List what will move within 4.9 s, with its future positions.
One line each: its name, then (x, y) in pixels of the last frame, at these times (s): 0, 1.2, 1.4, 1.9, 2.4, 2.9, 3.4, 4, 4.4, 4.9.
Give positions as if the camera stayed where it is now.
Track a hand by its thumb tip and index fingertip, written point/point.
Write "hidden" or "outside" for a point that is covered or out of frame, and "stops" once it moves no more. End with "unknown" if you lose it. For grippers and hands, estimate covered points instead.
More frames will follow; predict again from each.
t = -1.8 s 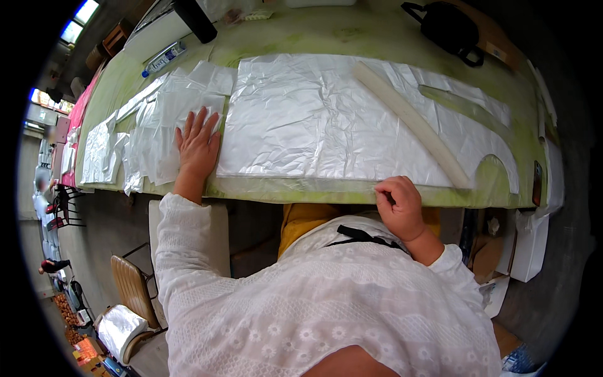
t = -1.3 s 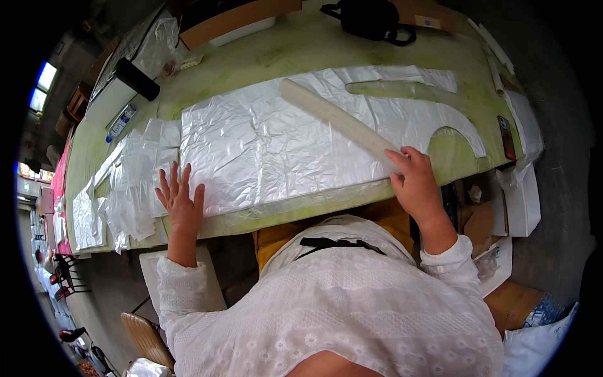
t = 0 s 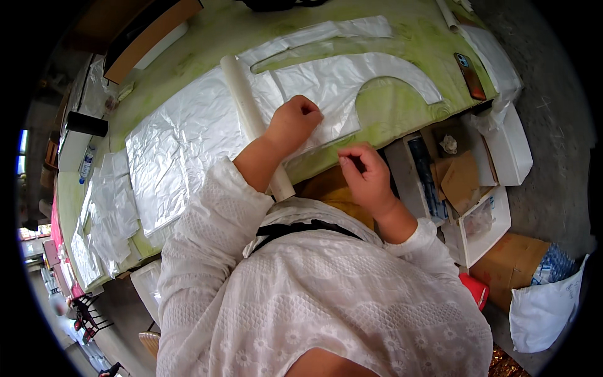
long white tube: (254, 127) (254, 127) (254, 127) (254, 127) (254, 127) (246, 127) (225, 139) (222, 143) (217, 146) (216, 149)
thin clear plastic apron: (245, 132) (262, 118) (271, 98) (267, 104) (254, 122) (257, 118) (256, 122) (255, 124) (243, 130) (245, 132)
left hand: (318, 117)/(315, 113) (310, 105)/(307, 105) (315, 104)/(311, 104) (221, 97)/(221, 93) (202, 146)/(190, 130) (236, 145)/(229, 114) (240, 173)/(229, 148) (234, 181)/(223, 154) (229, 184)/(220, 158) (226, 187)/(219, 159)
right hand: (342, 160)/(341, 152) (340, 118)/(333, 102) (334, 81)/(332, 60) (348, 74)/(360, 46) (379, 67)/(389, 57) (263, 186)/(249, 180) (257, 128)/(247, 106) (275, 91)/(276, 67) (226, 109)/(226, 83) (336, 45)/(350, 22)

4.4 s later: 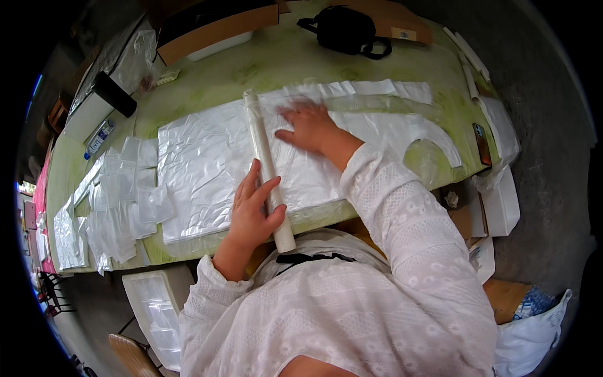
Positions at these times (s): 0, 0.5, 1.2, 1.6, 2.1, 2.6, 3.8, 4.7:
thin clear plastic apron: (273, 156) (277, 157) (272, 161) (254, 161) (251, 160) (248, 157) (244, 160) (252, 158)
left hand: (278, 208)/(276, 181) (275, 210)/(275, 181) (283, 204)/(271, 179) (247, 195)/(249, 176) (164, 200)/(163, 185) (134, 227)/(111, 223) (112, 252)/(106, 255) (123, 250)/(104, 245)
right hand: (282, 134)/(284, 107) (388, 102)/(404, 84) (284, 159)/(284, 119) (257, 191)/(248, 179) (260, 191)/(251, 182) (264, 189)/(252, 181) (263, 190)/(251, 183) (255, 195)/(249, 187)

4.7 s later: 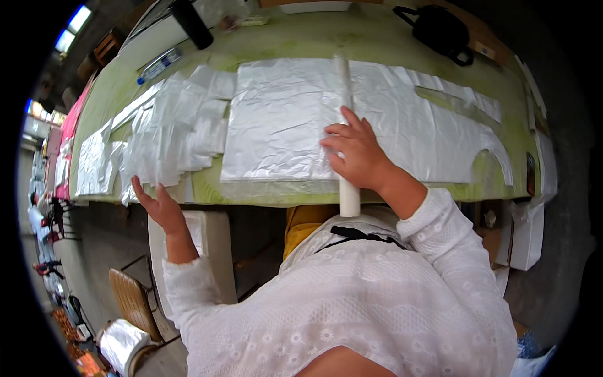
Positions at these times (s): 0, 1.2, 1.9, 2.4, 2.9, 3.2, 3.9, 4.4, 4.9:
long white tube: (347, 132) (313, 133) (231, 116) (282, 119) (355, 133) (352, 133) (392, 171) (394, 133) (419, 130)
thin clear plastic apron: (339, 118) (314, 121) (234, 108) (283, 107) (349, 122) (342, 113) (323, 80) (342, 148) (360, 158)
left hand: (160, 184)/(139, 174) (308, 151)/(311, 133) (260, 138)/(226, 114) (296, 116)/(266, 96) (372, 150)/(338, 108) (360, 130)/(332, 96) (333, 81)/(315, 72) (358, 139)/(356, 130) (363, 204)/(367, 196)
right hand: (333, 155)/(328, 146) (350, 200)/(346, 196) (359, 207)/(358, 203) (366, 203)/(364, 184) (365, 206)/(377, 162) (364, 211)/(378, 162) (439, 256)/(433, 220) (429, 178)/(431, 152) (411, 184)/(413, 155)

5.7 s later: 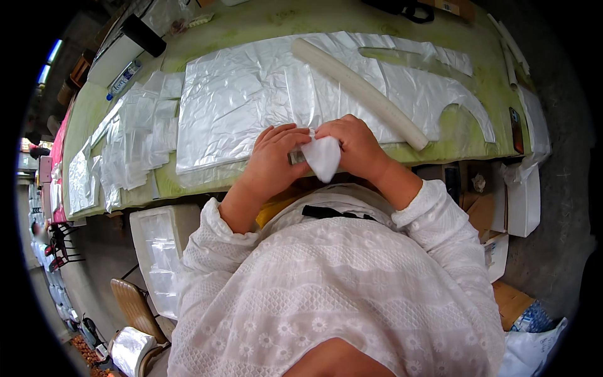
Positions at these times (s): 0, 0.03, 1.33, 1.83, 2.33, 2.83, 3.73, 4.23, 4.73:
thin clear plastic apron: (308, 127) (308, 125) (314, 144) (312, 126) (312, 120) (310, 127) (233, 164) (138, 132) hidden
left hand: (306, 159)/(306, 140) (307, 157)/(305, 141) (311, 182)/(316, 142) (300, 139)/(297, 135) (314, 138)/(313, 113) (302, 192)/(294, 177) (221, 163)/(207, 155) (144, 135)/(142, 125) (262, 129)/(262, 111)
right hand: (322, 143)/(322, 139) (322, 140)/(323, 137) (341, 164)/(335, 150) (329, 136)/(332, 134) (328, 129)/(332, 127) (325, 135)/(318, 113) (310, 163)/(308, 153) (312, 169)/(309, 161) (381, 152)/(386, 123)

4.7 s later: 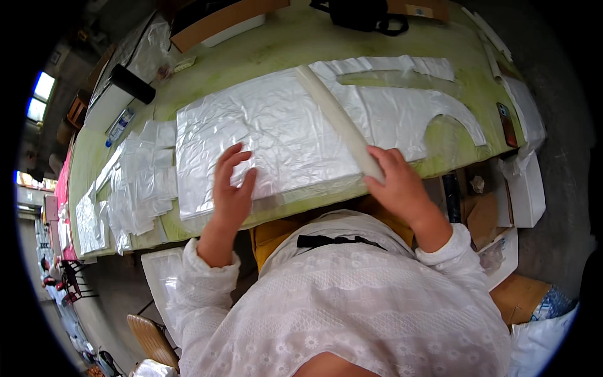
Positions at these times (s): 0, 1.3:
long white tube: (341, 121) (335, 136)
thin clear plastic apron: (306, 127) (318, 130)
left hand: (253, 173)/(250, 157) (387, 120)/(384, 120)
right hand: (369, 179)/(371, 150) (406, 134)/(408, 118)

